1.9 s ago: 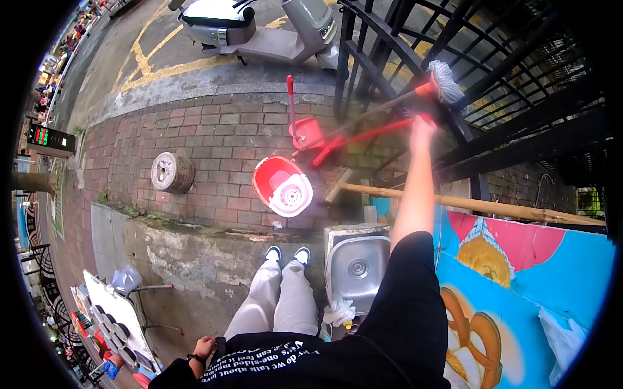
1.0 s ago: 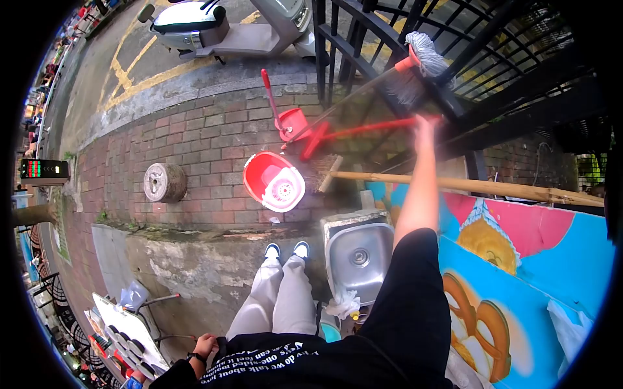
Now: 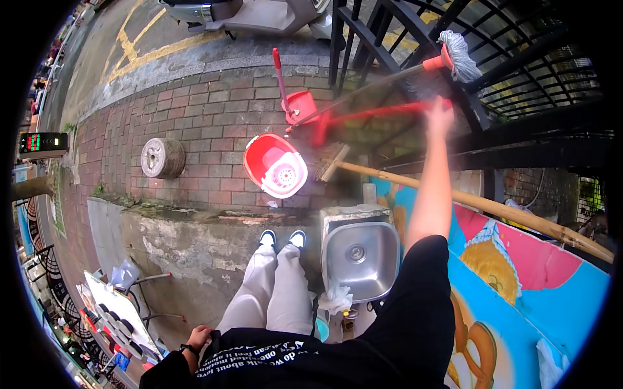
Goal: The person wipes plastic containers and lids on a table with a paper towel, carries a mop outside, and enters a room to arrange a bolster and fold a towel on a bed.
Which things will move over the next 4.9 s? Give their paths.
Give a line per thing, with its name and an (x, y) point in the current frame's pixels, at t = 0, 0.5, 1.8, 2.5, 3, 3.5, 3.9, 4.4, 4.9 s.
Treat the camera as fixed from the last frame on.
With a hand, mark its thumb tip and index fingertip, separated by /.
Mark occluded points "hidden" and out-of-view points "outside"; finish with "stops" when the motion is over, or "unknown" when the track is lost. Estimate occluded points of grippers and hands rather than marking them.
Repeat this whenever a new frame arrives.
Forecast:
red broom: (372, 113) (370, 117) (388, 146) stops
left hand: (208, 329)/(212, 331) (208, 328)/(212, 329) (209, 266)/(209, 267) (249, 304)/(248, 296) unknown
right hand: (440, 96)/(439, 101) (450, 110)/(447, 112) outside/(340, 387) unknown

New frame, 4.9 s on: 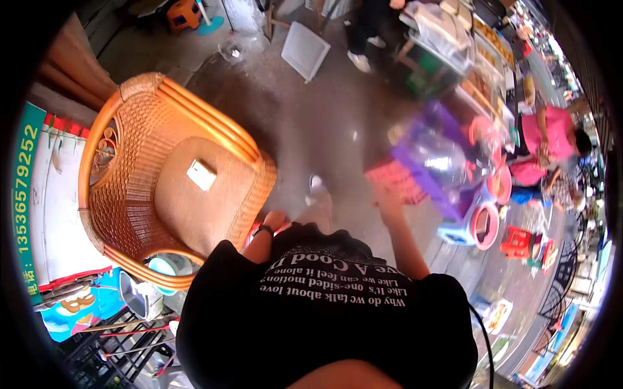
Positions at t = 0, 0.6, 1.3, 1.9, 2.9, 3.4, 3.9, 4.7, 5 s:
left hand: (285, 217)/(281, 219) (264, 144)/(264, 149) (214, 63)/(215, 68) (164, 60)/(163, 61) (134, 53)/(136, 55) (114, 47)/(116, 48) (113, 44)/(113, 45) (100, 54)/(100, 55) (95, 38)/(96, 39)
right hand: (373, 183)/(381, 195) (372, 130)/(374, 129) (260, 23)/(261, 24) (208, 21)/(210, 21) (159, 7)/(161, 7) (143, 13)/(144, 13) (149, 14)/(150, 14) (120, 16)/(121, 17) (127, 19)/(127, 19)

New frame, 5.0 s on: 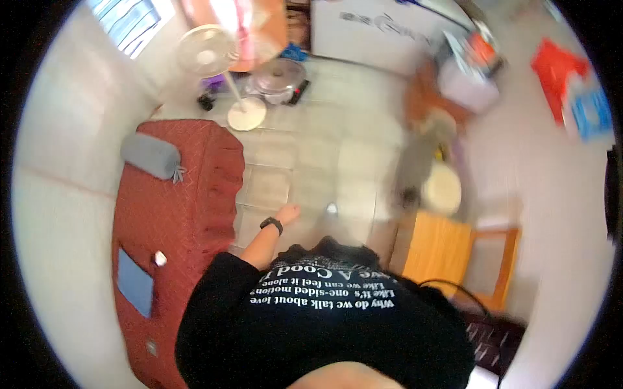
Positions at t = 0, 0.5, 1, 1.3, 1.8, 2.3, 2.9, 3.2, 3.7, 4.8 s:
grey bolster pillow: (151, 156) (151, 156) (151, 156) (151, 156) (150, 155) (140, 140) (161, 134) stops
left hand: (298, 214)/(297, 218) (244, 238)/(250, 242) (191, 230)/(195, 232) (169, 196)/(176, 201) (153, 160)/(156, 172) (141, 134)/(144, 147) (175, 175)/(179, 180) (180, 213)/(186, 216) (152, 258)/(157, 260) (140, 283)/(143, 282)
right hand: (383, 268)/(384, 270) (330, 118)/(331, 119) (230, 160)/(233, 162) (185, 143)/(192, 147) (173, 140)/(179, 148) (151, 131)/(156, 136) (176, 120)/(182, 127) (199, 102)/(202, 105) (147, 212)/(147, 210) (135, 260)/(138, 260)

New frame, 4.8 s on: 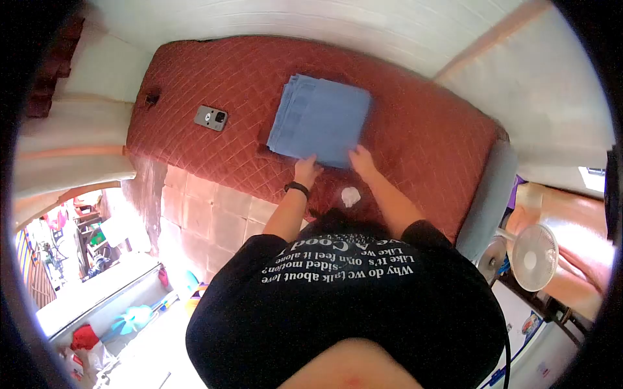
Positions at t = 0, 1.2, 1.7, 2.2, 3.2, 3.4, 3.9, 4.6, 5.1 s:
folded blue towel with maroon cloth: (319, 121) (350, 120) (361, 137) stops
left hand: (313, 153)/(314, 154) (328, 143)/(322, 140) (330, 160)/(322, 156) (294, 193)/(294, 193) (403, 264)/(398, 263) (407, 272)/(404, 273) (419, 274)/(413, 275) (397, 259)/(394, 257) (373, 205)/(351, 198)
right hand: (350, 149)/(349, 147) (396, 148)/(403, 148) (401, 169)/(407, 169) (415, 214)/(413, 219) (481, 235)/(474, 238) (482, 234)/(478, 238) (496, 240)/(493, 243) (490, 240)/(485, 245) (463, 276)/(461, 278)

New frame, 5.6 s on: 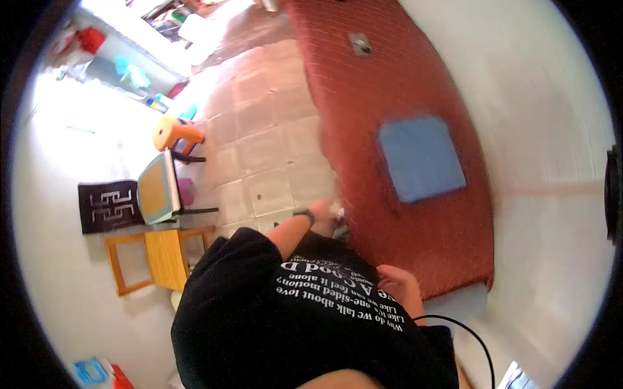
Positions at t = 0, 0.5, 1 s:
crumpled white tissue: (337, 210) (239, 207) (217, 127)
left hand: (338, 215)/(334, 204) (242, 206)/(241, 207) (214, 122)/(217, 122)
right hand: (378, 267)/(376, 272) (297, 134)/(297, 138) (306, 101)/(308, 106)

